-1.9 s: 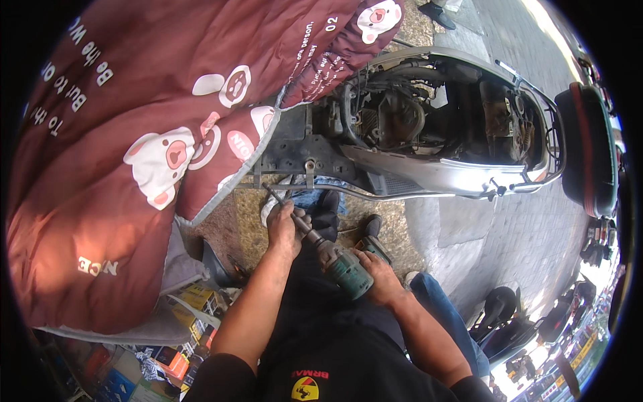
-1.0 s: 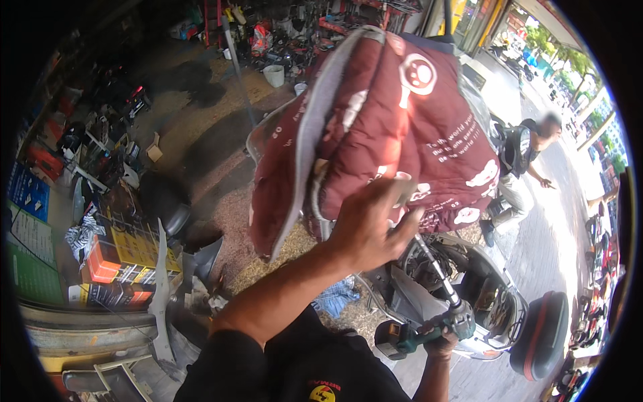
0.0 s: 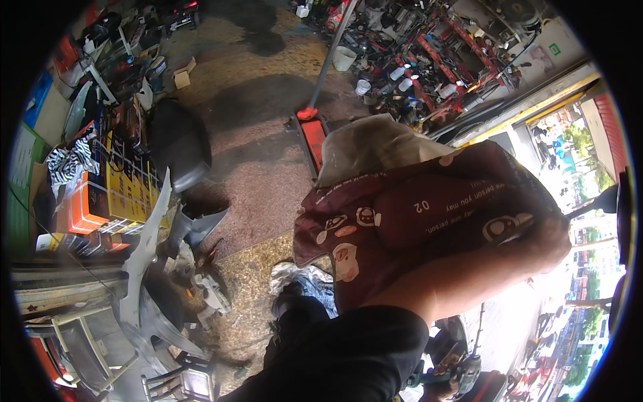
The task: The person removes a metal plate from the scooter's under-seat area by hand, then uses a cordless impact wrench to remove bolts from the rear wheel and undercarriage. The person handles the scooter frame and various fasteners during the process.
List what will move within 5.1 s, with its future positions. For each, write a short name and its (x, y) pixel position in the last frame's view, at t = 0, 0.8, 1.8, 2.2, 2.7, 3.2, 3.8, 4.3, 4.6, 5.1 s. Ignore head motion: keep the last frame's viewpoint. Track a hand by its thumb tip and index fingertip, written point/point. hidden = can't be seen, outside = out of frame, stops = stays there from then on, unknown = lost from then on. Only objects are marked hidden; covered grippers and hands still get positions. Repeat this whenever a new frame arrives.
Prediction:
green cordless impact wrench with socket extension: (460, 376) (412, 399) outside outside outside outside (389, 344) (365, 350) (356, 364) (349, 396)
left hand: (555, 251)/(550, 238) (537, 195)/(535, 185) (547, 204)/(553, 181) (427, 320)/(433, 315) (369, 388)/(380, 382) (367, 398)/(400, 391) (382, 355)/(383, 351) (353, 354)/(362, 352) (352, 368)/(349, 366) (339, 401)/(344, 397)
right hand: (454, 377)/(449, 368) (401, 401)/(408, 390) outside outside outside (380, 400)/(386, 395) (381, 380)/(377, 374) (382, 397)/(380, 388) outside outside

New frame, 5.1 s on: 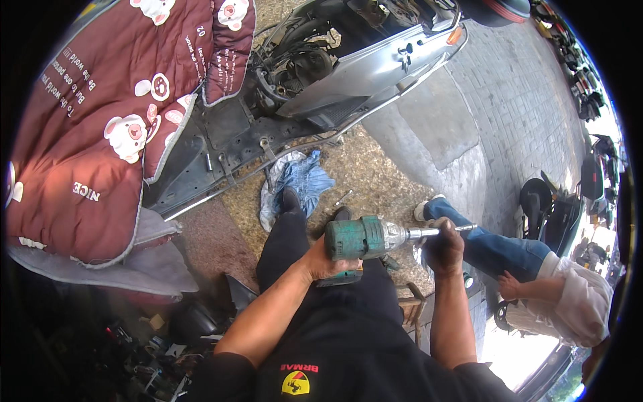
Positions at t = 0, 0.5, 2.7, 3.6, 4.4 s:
green cordless impact wrench with socket extension: (360, 238) (390, 226) (231, 175) (223, 143) (196, 146)
left hand: (358, 264)/(360, 246) (386, 252)/(390, 230) (227, 191)/(238, 176) (228, 156)/(230, 155) (199, 151)/(200, 157)
right hand: (450, 221)/(435, 225) (471, 220)/(459, 222) (304, 150)/(296, 157) (282, 113)/(278, 122) (231, 115)/(228, 124)

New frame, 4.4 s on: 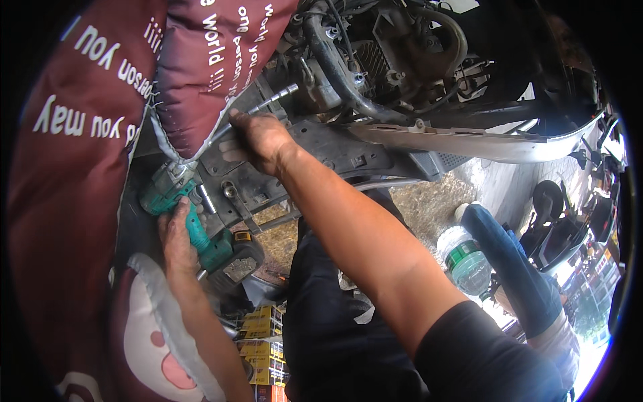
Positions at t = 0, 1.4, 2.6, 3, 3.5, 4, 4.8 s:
green cordless impact wrench with socket extension: (173, 191) (184, 173) (175, 177) (177, 181) (175, 183) (177, 187) (186, 202)
left hand: (182, 198)/(186, 198) (203, 170)/(199, 174) (200, 172)/(197, 183) (200, 177)/(192, 175) (195, 180)/(192, 181) (201, 185)/(197, 186) (208, 204)/(203, 202)
right hand: (233, 110)/(228, 126) (244, 97)/(237, 111) (249, 95)/(241, 98) (255, 96)/(247, 98) (255, 95)/(248, 98) (253, 100)/(247, 106) (291, 89)/(292, 83)

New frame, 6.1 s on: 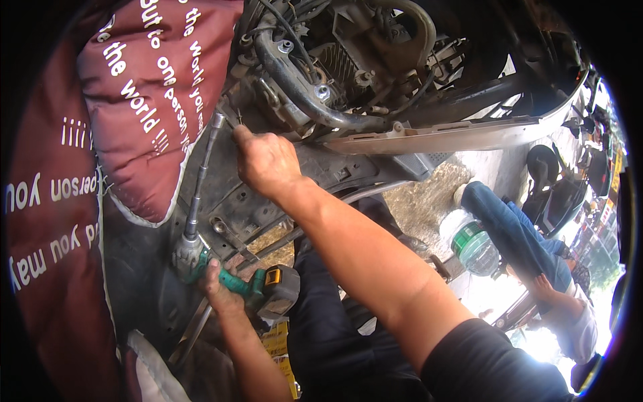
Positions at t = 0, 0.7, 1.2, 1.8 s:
green cordless impact wrench with socket extension: (193, 258) (196, 254) (212, 254) (222, 274)
small metal bolt: (239, 118) (353, 233) hidden hidden
left hand: (211, 261)/(213, 260) (213, 257)/(216, 259) (225, 264)/(229, 265) (241, 271)/(240, 273)
right hand: (250, 152)/(245, 140) (356, 250)/(356, 245) (353, 224)/(352, 206) (434, 228)/(437, 214)

